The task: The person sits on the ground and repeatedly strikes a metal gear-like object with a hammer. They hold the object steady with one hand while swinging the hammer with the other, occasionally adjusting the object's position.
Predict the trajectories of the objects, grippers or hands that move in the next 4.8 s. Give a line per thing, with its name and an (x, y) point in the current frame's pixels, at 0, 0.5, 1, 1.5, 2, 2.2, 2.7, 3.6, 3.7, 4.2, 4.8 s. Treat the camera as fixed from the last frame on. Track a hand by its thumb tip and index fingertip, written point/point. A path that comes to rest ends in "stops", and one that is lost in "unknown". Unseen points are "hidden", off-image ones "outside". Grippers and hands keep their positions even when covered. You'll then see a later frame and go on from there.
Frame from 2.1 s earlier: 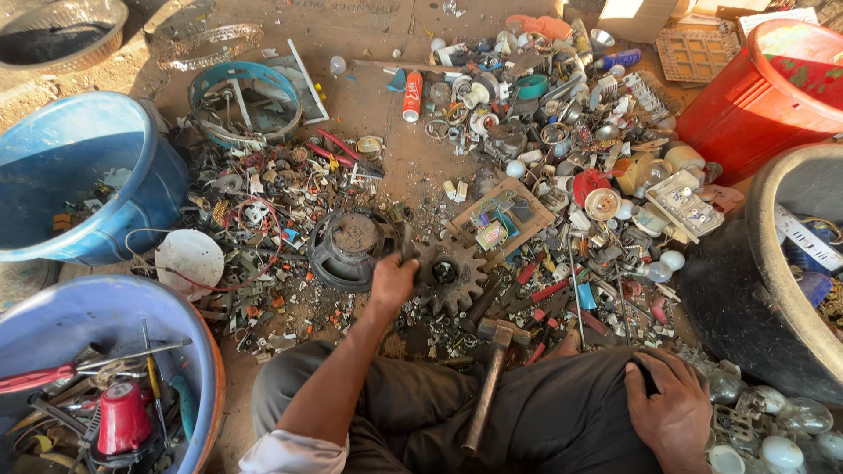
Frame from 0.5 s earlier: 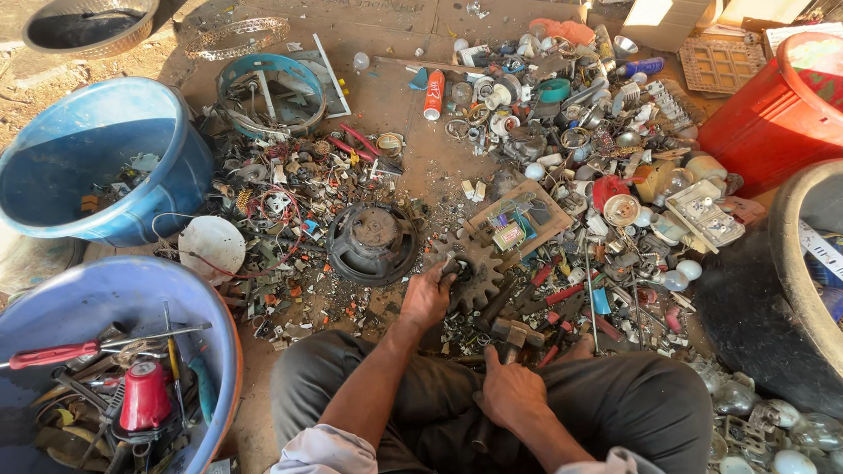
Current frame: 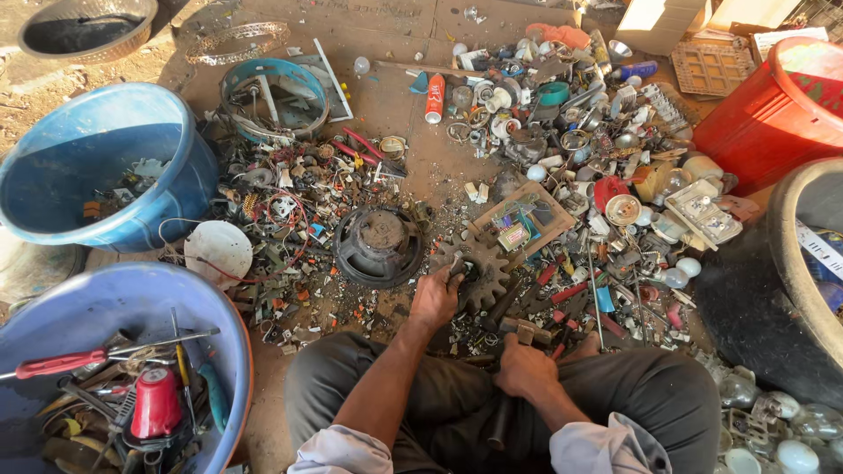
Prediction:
hammer: (512, 373) (529, 336) (513, 259) (549, 263) (578, 265) (507, 290) (493, 300) (528, 335) (521, 338) (516, 345) (516, 345)
flat tapered metal piece: (454, 267) (450, 269) (453, 270) (456, 274) (457, 274) (451, 281) (449, 278) (446, 274) (451, 275) (459, 278) (472, 304)
short dark metal punch: (501, 304) (501, 304) (501, 304) (501, 304) (501, 304) (501, 304) (501, 304) (501, 304) (501, 304) (491, 311) (496, 325)
left hand: (458, 277)/(456, 272) (458, 275)/(457, 268) (458, 276)/(458, 266) (458, 279)/(458, 268) (459, 281)/(460, 269) (455, 285)/(459, 274) (454, 290)/(458, 284) (440, 285)/(438, 274) (444, 290)/(445, 274) (457, 297)/(452, 288) (481, 326)/(481, 321)
right hand: (502, 376)/(519, 349) (528, 350)/(513, 346) (514, 298)/(522, 273) (530, 296)/(540, 258) (550, 299)/(555, 255) (512, 300)/(511, 283) (508, 320)/(513, 307) (512, 345)/(522, 336) (502, 350)/(527, 330) (479, 318)/(490, 295) (497, 322)/(491, 322)

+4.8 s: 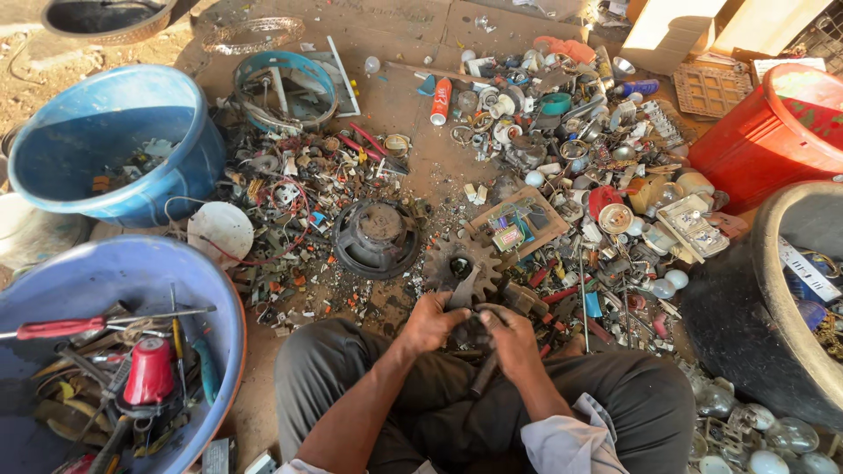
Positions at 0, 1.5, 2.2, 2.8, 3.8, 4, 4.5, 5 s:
flat tapered metal piece: (462, 292) (461, 295) (457, 292) (452, 288) (464, 300) (463, 300) (461, 294) (441, 266)
left hand: (469, 314)/(470, 310) (468, 315)/(470, 312) (468, 311)/(470, 306) (465, 307)/(470, 304) (471, 320)/(474, 315) (470, 320)/(473, 315) (465, 310)/(461, 306) (444, 278)/(438, 274)
right hand: (484, 311)/(480, 312) (476, 315)/(476, 308) (476, 311)/(476, 304) (479, 312)/(474, 302) (476, 328)/(473, 313) (479, 323)/(477, 308) (475, 314)/(476, 298) (493, 329)/(517, 320)

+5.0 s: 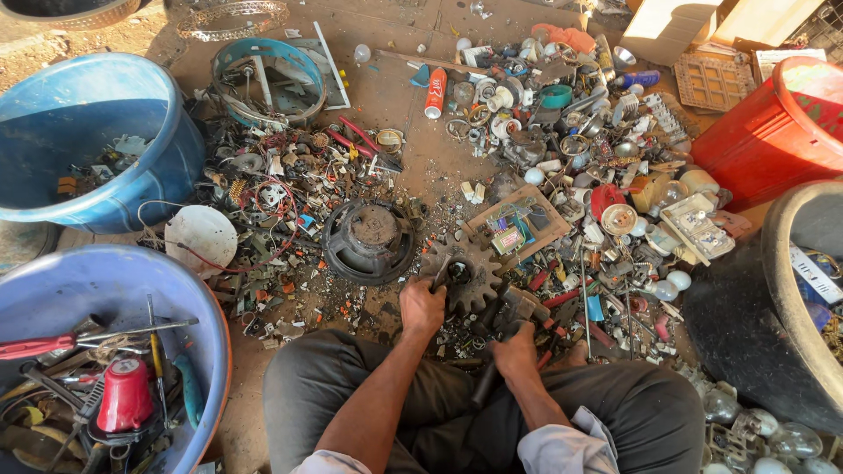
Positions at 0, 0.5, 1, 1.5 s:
hammer: (507, 341) (517, 315) (478, 305) (479, 304)
left hand: (443, 288)/(436, 283) (440, 290)/(433, 277) (438, 290)/(426, 274) (438, 291)/(414, 268)
right hand: (494, 340)/(518, 329) (500, 331)/(520, 305) (476, 333)/(492, 296) (479, 331)/(489, 294)

